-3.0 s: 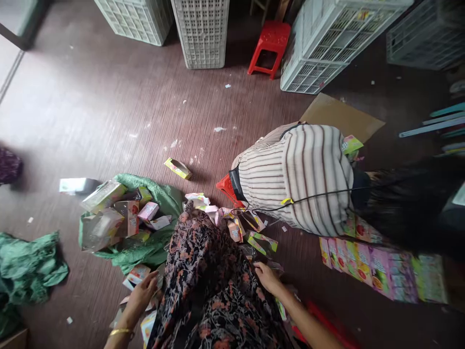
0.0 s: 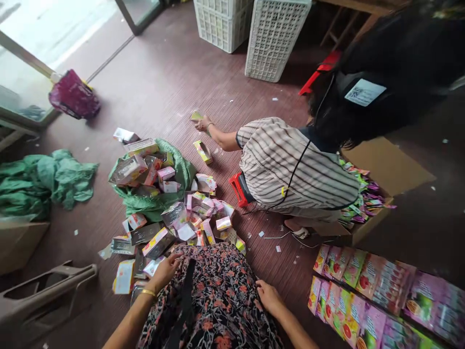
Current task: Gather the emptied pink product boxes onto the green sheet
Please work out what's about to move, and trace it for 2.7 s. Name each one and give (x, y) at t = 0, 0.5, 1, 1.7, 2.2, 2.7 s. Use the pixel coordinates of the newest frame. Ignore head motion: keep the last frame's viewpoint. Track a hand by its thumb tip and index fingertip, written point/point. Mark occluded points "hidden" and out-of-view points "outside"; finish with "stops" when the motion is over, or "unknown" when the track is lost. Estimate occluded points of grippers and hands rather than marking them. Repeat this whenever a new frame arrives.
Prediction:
left hand: (178, 260)/(182, 258) (168, 271)/(170, 268) (186, 262)/(191, 259) (185, 251)/(191, 249) (184, 246)/(190, 243) (173, 262)/(179, 255)

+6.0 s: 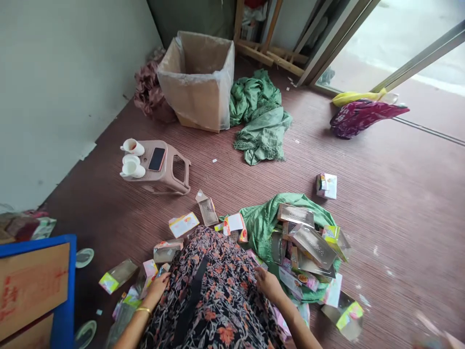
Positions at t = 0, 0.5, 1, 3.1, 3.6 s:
left hand: (168, 280)/(176, 279) (182, 248)/(187, 250) (182, 197)/(186, 200) (142, 224)/(144, 224) (148, 276)/(152, 267)
right hand: (259, 275)/(253, 271) (263, 259)/(257, 258) (242, 279)/(236, 278) (125, 328)/(124, 321) outside

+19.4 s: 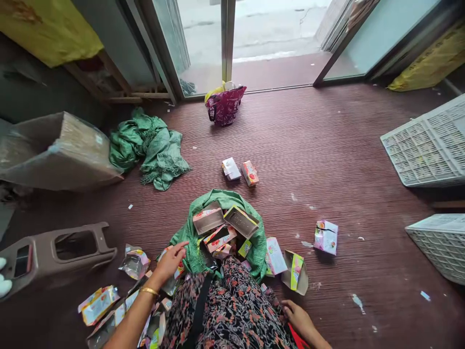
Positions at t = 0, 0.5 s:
left hand: (181, 250)/(186, 245) (145, 301)/(148, 300)
right hand: (285, 308)/(276, 307) (261, 261)/(255, 259)

